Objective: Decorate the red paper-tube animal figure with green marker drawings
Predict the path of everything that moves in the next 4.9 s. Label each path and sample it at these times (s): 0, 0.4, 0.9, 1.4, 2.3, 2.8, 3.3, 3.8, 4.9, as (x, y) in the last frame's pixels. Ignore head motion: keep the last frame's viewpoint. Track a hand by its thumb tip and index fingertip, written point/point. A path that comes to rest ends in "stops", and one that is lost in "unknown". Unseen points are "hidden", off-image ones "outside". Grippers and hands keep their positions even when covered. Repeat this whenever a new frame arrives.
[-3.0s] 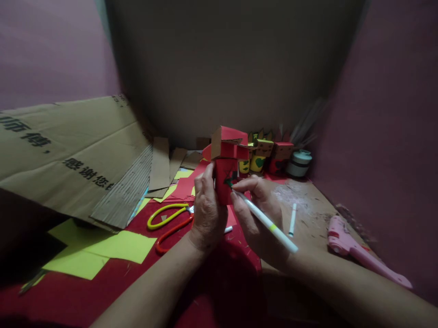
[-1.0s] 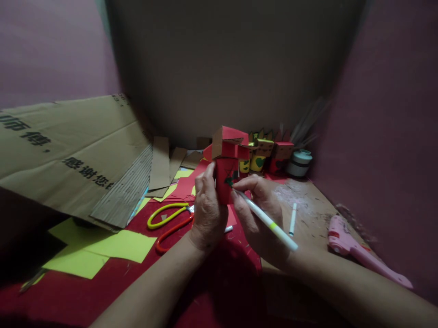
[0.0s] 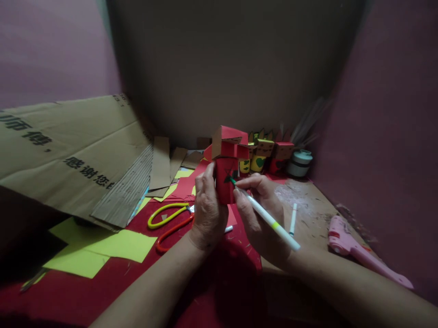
white marker with green tip: (265, 214) (266, 212) (265, 211) (266, 214) (267, 208) stops
right hand: (238, 193)/(239, 192) (238, 191)/(239, 190) (238, 192)/(239, 190) (237, 194)/(236, 193) (239, 189)/(241, 187) stops

